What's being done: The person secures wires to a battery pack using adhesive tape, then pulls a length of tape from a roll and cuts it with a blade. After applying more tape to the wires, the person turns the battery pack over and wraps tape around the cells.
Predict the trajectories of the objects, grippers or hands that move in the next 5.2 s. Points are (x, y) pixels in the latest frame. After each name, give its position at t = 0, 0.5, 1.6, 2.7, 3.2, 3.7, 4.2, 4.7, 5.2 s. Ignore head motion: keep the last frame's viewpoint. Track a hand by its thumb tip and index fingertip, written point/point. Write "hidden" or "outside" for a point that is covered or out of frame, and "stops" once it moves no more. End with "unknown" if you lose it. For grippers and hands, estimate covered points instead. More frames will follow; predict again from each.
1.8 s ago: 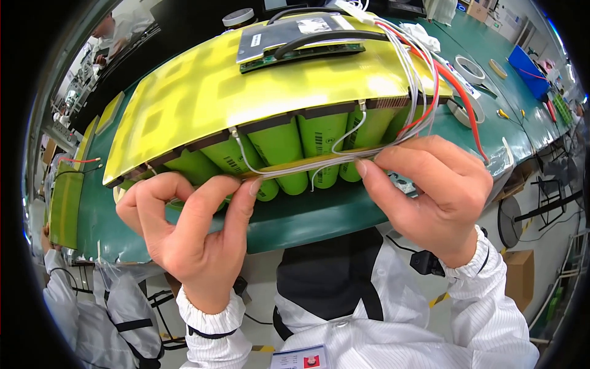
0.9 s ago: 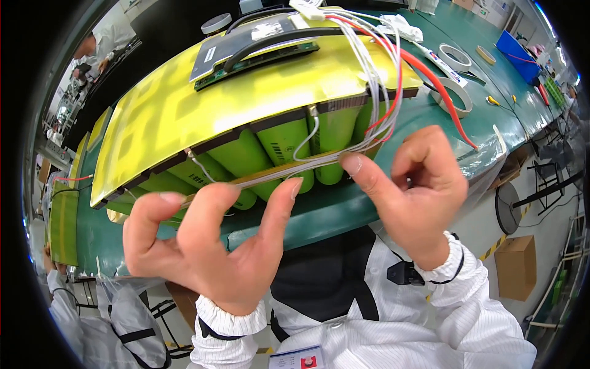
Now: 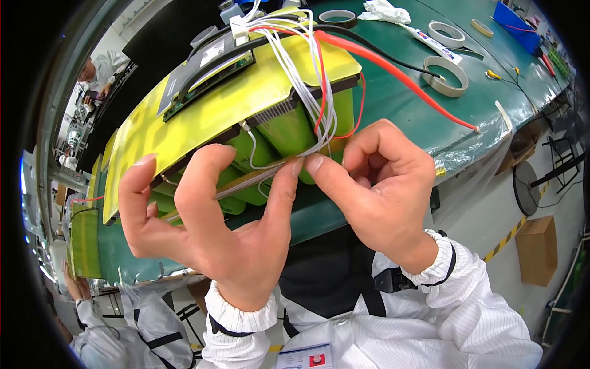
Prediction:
bundle of thin white wires: (320, 113) (315, 113) (309, 105) (326, 94) (318, 89) (311, 87) (307, 76) (317, 106) (297, 100)
left hand: (279, 166)/(217, 145) (282, 164)/(154, 146) (341, 201)/(309, 160) (378, 174)/(326, 140) (339, 143)/(320, 147) (315, 142)/(286, 142) (322, 153)/(316, 148) (323, 152)/(314, 157) (289, 138)/(149, 121)
right hand: (316, 165)/(349, 171) (310, 158)/(352, 163) (326, 144)/(338, 125) (342, 71)/(305, 67) (315, 74)/(318, 72) (301, 69)/(305, 70) (316, 13)/(282, 14) (330, 83)/(322, 64) (306, 67)/(299, 63)

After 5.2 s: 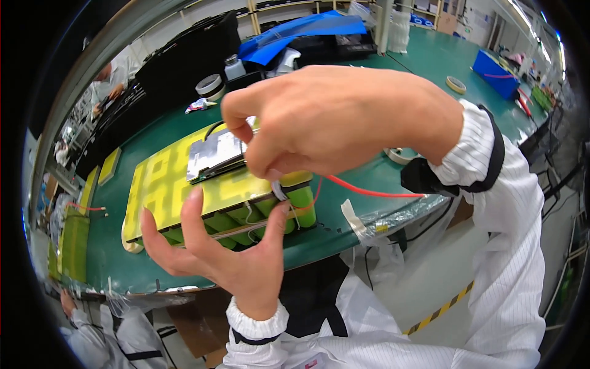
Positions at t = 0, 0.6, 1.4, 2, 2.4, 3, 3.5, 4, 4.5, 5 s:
bundle of thin white wires: (277, 189) (257, 184) (244, 185) (243, 180) (271, 179) (286, 171) (294, 176) (300, 175) (291, 179) (275, 175)
left hand: (271, 206)/(191, 193) (262, 207)/(211, 126) (251, 208)/(204, 125) (256, 207)/(209, 126) (267, 208)/(203, 150) (284, 211)/(218, 166) (289, 218)/(218, 177) (294, 216)/(227, 178) (280, 220)/(212, 171) (270, 211)/(204, 157)
right hand: (284, 169)/(280, 166) (325, 218)/(318, 210) (303, 208)/(305, 202) (297, 218)/(312, 212) (312, 220)/(317, 206) (332, 219)/(334, 209) (257, 153)/(292, 125) (279, 127)/(299, 130) (263, 123)/(281, 134) (246, 123)/(265, 127)

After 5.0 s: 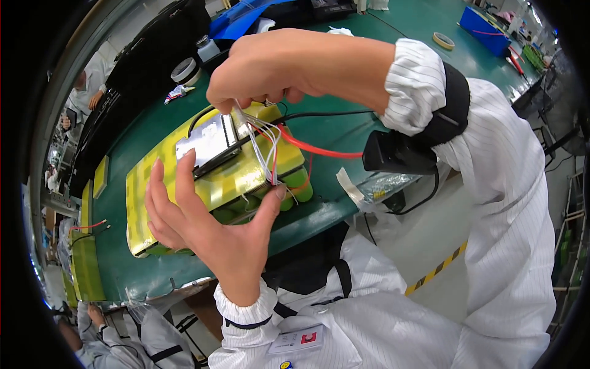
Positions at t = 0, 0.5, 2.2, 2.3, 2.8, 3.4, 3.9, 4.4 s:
left hand: (268, 191)/(191, 154) (268, 192)/(189, 155) (262, 183)/(189, 143) (258, 184)/(186, 144) (253, 183)/(188, 142) (259, 182)/(186, 140) (267, 191)/(195, 165) (272, 186)/(210, 159)
right hand: (228, 110)/(249, 108) (247, 109)/(256, 123) (296, 197)/(302, 189) (297, 198)/(301, 191) (293, 202)/(298, 195) (292, 199)/(294, 195) (312, 214)/(314, 205) (315, 184)/(322, 174)

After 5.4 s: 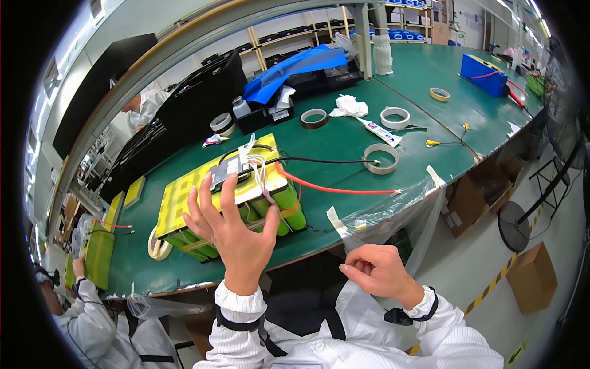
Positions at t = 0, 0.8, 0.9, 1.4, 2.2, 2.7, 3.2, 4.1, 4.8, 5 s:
thin roll of clear filament tape: (380, 159) (380, 159) (379, 158) (433, 152) (251, 306) (239, 317) (235, 321) (204, 318) (199, 317) (196, 309)
strip of clear filament tape: hidden hidden hidden hidden hidden hidden (212, 321) (194, 289) stops
left hand: (267, 210)/(235, 177) (258, 287)/(259, 289) (267, 288)/(266, 290) (279, 291)/(277, 287) (238, 318)/(235, 306) (224, 321)/(223, 320) (201, 318)/(200, 321) (193, 278)/(189, 275) (185, 288)/(173, 288) (197, 315)/(203, 311)
right hand: (346, 266)/(351, 264) (393, 178)/(390, 172) (393, 172)/(390, 166) (443, 178)/(441, 167) (289, 326)/(274, 319) (265, 336)/(254, 328) (242, 336)/(249, 329) (198, 322)/(202, 319) (201, 327)/(199, 315) (209, 331)/(203, 312)

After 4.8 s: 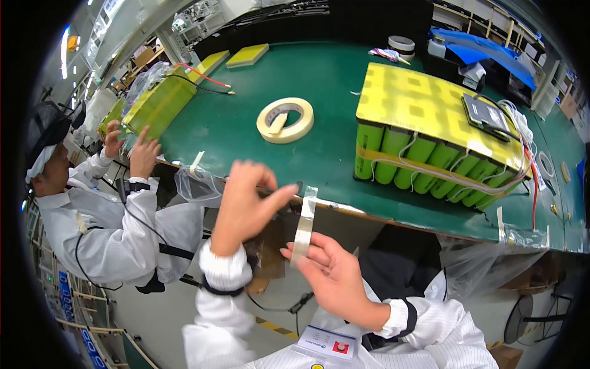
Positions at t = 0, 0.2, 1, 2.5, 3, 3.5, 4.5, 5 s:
thin roll of clear filament tape: (301, 246) (303, 235) (307, 263) (305, 278) (305, 278) (308, 275) (303, 286) (305, 300)
blade with tape-wrapped handle: (277, 123) (277, 123) (277, 123) (333, 240) (323, 243) (323, 242) (314, 245) (330, 254)
strip of clear filament tape: (309, 203) (311, 205) (314, 222) (312, 219) stops
left hand: (292, 197)/(272, 189) (300, 243)/(305, 238) (311, 253)/(312, 253) (308, 257)/(323, 261) (306, 259)/(320, 263) (310, 258)/(323, 263) (308, 261)/(321, 266) (312, 280)/(324, 287)
right hand: (297, 261)/(297, 241) (309, 272)/(312, 242) (315, 189)/(339, 189) (335, 250)/(339, 241) (330, 251)/(327, 240) (340, 255)/(331, 244) (333, 258)/(322, 241) (346, 266)/(345, 257)

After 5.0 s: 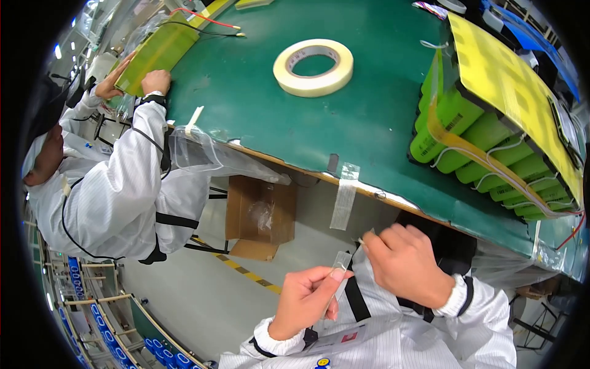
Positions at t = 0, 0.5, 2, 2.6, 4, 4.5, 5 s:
thin roll of clear filament tape: (328, 297) (214, 74) (222, 74) stops
blade with tape-wrapped handle: (362, 242) (316, 69) (363, 81) (363, 81) hidden hidden hidden
strip of clear filament tape: (345, 196) (345, 196) (359, 167) hidden (546, 215) (543, 207) (532, 237)
left hand: (338, 272)/(349, 278) (246, 65)/(237, 66) (316, 199)/(342, 170) (308, 202)/(318, 171) (544, 212)/(541, 203) (539, 204)/(534, 198) (526, 244)/(522, 239)
right hand: (377, 254)/(377, 244) (330, 103)/(338, 77) (378, 146)/(369, 161) (283, 279)/(303, 283) (552, 235)/(554, 243) (555, 227)/(557, 235) (539, 256)/(549, 247)

